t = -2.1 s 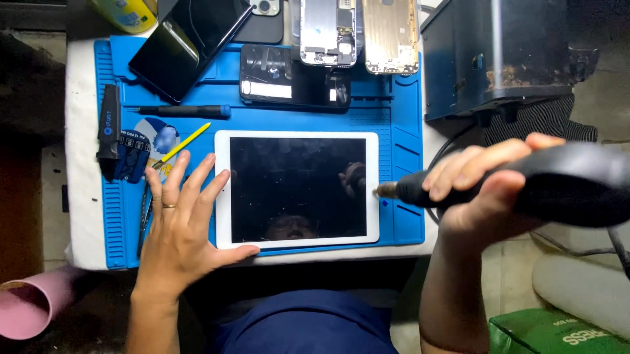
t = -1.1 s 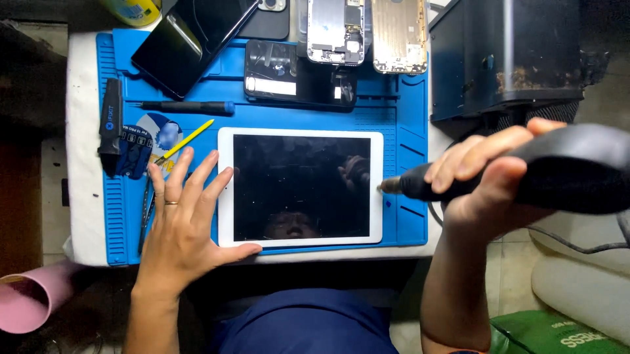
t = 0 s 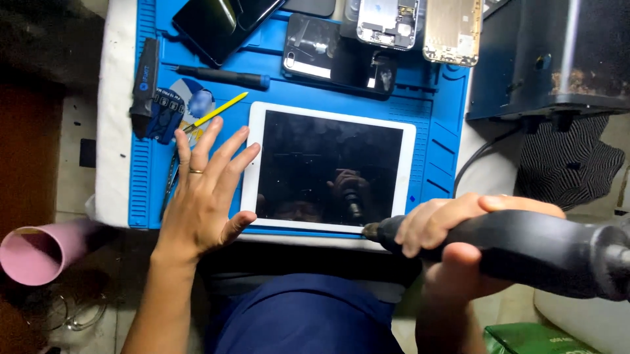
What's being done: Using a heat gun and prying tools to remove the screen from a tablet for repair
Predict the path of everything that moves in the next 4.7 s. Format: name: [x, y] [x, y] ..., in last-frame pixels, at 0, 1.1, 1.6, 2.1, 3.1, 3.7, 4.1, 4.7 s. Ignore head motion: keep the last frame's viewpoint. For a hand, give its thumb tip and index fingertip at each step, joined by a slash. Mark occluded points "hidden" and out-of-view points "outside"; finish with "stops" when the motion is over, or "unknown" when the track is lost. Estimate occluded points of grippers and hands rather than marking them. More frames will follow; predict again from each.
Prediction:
black heat gun: [502, 244] [287, 182] [319, 76] outside outside outside hidden hidden
left hand: [257, 221]/[257, 147] [183, 212]/[227, 166] [176, 217]/[201, 174] [194, 214]/[208, 172] [219, 208]/[214, 167] [220, 212]/[221, 165] [164, 195]/[183, 184] [181, 166]/[166, 161]
right hand: [462, 251]/[495, 209] [228, 200]/[255, 150] [239, 91]/[280, 34] outside [620, 144]/[602, 127] [629, 153]/[571, 134] [545, 215]/[530, 213] [404, 155]/[404, 155]

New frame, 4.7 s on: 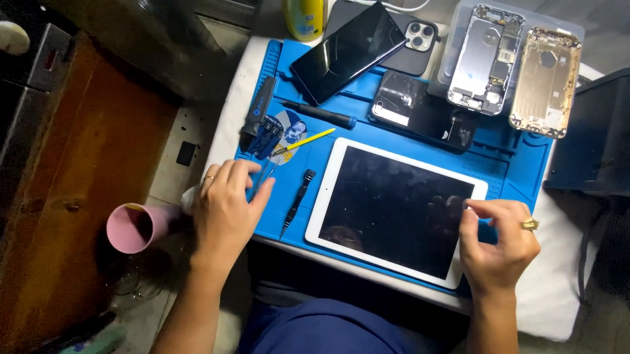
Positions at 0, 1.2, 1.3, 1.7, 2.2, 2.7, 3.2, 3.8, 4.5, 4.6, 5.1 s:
white tablet: [396, 212] [396, 212] [396, 212] [396, 212] [396, 212] [396, 212] [396, 212] [396, 212] [396, 212] [396, 212] [404, 227]
dark blue plastic pry card: [265, 137] [252, 135] [258, 148] [289, 207] [289, 205] [300, 209] [290, 206] [287, 218] [263, 218] [259, 207] [214, 173]
small black precision screwdriver: [297, 201] [297, 201] [297, 201] [297, 201] [297, 201] [297, 201] [297, 201] [297, 201] [297, 201] [297, 201] [250, 165]
left hand: [268, 178]/[258, 172] [256, 139]/[246, 136] [255, 142]/[244, 135] [294, 211]/[286, 192] [294, 206]/[286, 194] [304, 209]/[302, 200] [294, 212]/[288, 191] [294, 227]/[290, 199] [277, 221]/[286, 207] [291, 222]/[283, 203] [246, 179]/[234, 180]
right hand: [471, 207]/[471, 207] [480, 203]/[477, 205] [479, 202]/[478, 204] [494, 203]/[492, 206] [478, 200]/[475, 198] [471, 199]/[467, 194] [451, 197]/[458, 182] [444, 195]/[452, 172] [447, 175]/[452, 169] [448, 173]/[451, 170] [457, 179]/[477, 212]

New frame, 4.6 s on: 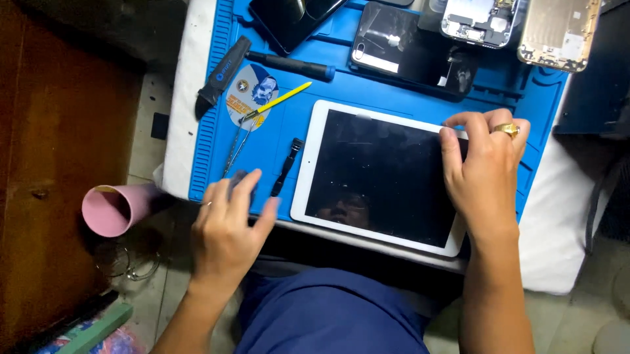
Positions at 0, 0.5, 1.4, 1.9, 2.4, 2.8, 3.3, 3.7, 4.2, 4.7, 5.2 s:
white tablet: [387, 178] [398, 193] [393, 222] [377, 228] [376, 224] [385, 225] [386, 227] [385, 227] stops
dark blue plastic pry card: [236, 184] [181, 149] [310, 175] [322, 160] [313, 164] [316, 180] [321, 181] [323, 181] [326, 181] [330, 181] hidden
small black precision screwdriver: [285, 172] [221, 137] [232, 147] stops
left hand: [273, 198]/[261, 177] [220, 153]/[206, 155] [322, 185]/[313, 143] [335, 168]/[331, 128] [327, 172]/[318, 132] [327, 187]/[322, 158] [328, 189]/[331, 164] [328, 190]/[332, 165] [330, 188]/[337, 169] [330, 187]/[337, 173] [325, 194]/[331, 182]
right hand: [447, 128]/[450, 126] [457, 134]/[479, 170] [431, 270]/[428, 249] [391, 299]/[372, 289] [378, 297]/[376, 283] [380, 296]/[378, 285] [381, 299]/[380, 285] stops

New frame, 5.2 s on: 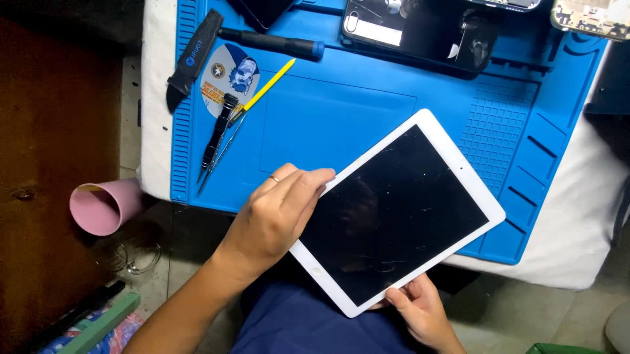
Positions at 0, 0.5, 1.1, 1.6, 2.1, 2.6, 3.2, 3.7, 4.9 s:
white tablet: [389, 213] [388, 213] [390, 211] [388, 213] [382, 213] [382, 211] [381, 210] [388, 221] [414, 231]
dark blue plastic pry card: hidden hidden hidden hidden hidden [386, 115] [361, 121] [346, 135] [347, 161]
left hand: [324, 187]/[330, 174] [309, 199]/[315, 186] [308, 199]/[315, 186] [344, 172]/[355, 160] [380, 140]/[389, 131] [387, 131]/[395, 103] [376, 137]/[373, 108] [363, 154]/[359, 131] [370, 175]/[367, 135]
right hand: [389, 290]/[387, 271] [390, 291]/[386, 273] [390, 291]/[387, 273] [389, 292]/[384, 274] [386, 291]/[383, 273] [384, 289]/[382, 271] [384, 286]/[382, 267] [402, 286]/[398, 257] [467, 280]/[443, 266]

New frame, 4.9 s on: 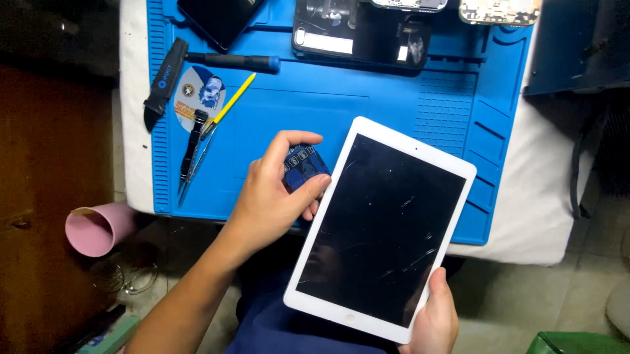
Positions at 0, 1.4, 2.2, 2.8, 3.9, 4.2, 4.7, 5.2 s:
white tablet: [381, 229] [385, 217] [387, 216] stops
dark blue plastic pry card: [305, 169] [302, 177] [303, 174] [299, 189] [286, 222] [284, 228] [282, 235] [286, 223]
left hand: [327, 180]/[320, 144] [321, 185]/[316, 150] [321, 182]/[311, 168] [317, 195]/[305, 182] [307, 229]/[293, 220] [305, 235]/[292, 226] [304, 244]/[291, 235] [305, 220]/[293, 216]
right hand: [441, 273]/[421, 262] [361, 314]/[420, 262] [333, 273]/[314, 246] [335, 275]/[314, 247] [334, 274]/[315, 246] [333, 276]/[315, 246] [331, 278]/[315, 244] [335, 271]/[315, 240]

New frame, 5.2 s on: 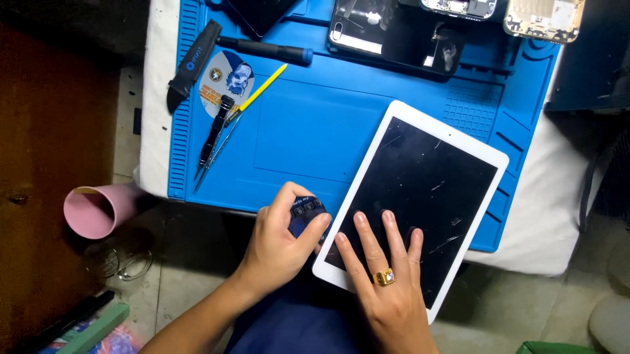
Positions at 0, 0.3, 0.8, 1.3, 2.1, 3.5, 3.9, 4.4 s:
white tablet: [411, 211] [414, 207] [416, 206] [416, 204] [410, 193] [523, 182] stops
dark blue plastic pry card: [307, 216] [311, 210] [302, 228] [294, 238] [283, 243] [296, 157] [318, 155] [317, 145]
left hand: [326, 215]/[314, 210] [332, 216]/[317, 202] [325, 233]/[313, 221] [319, 241]/[304, 228] [312, 245]/[289, 229] [329, 168]/[321, 148] [338, 171]/[335, 154] [344, 169]/[338, 139]
right hand: [355, 268]/[337, 235] [355, 262]/[342, 229] [361, 260]/[343, 228] [363, 259]/[343, 227] [353, 247]/[338, 213] [383, 190]/[382, 184] [383, 193]/[376, 185] [376, 189]/[371, 183]

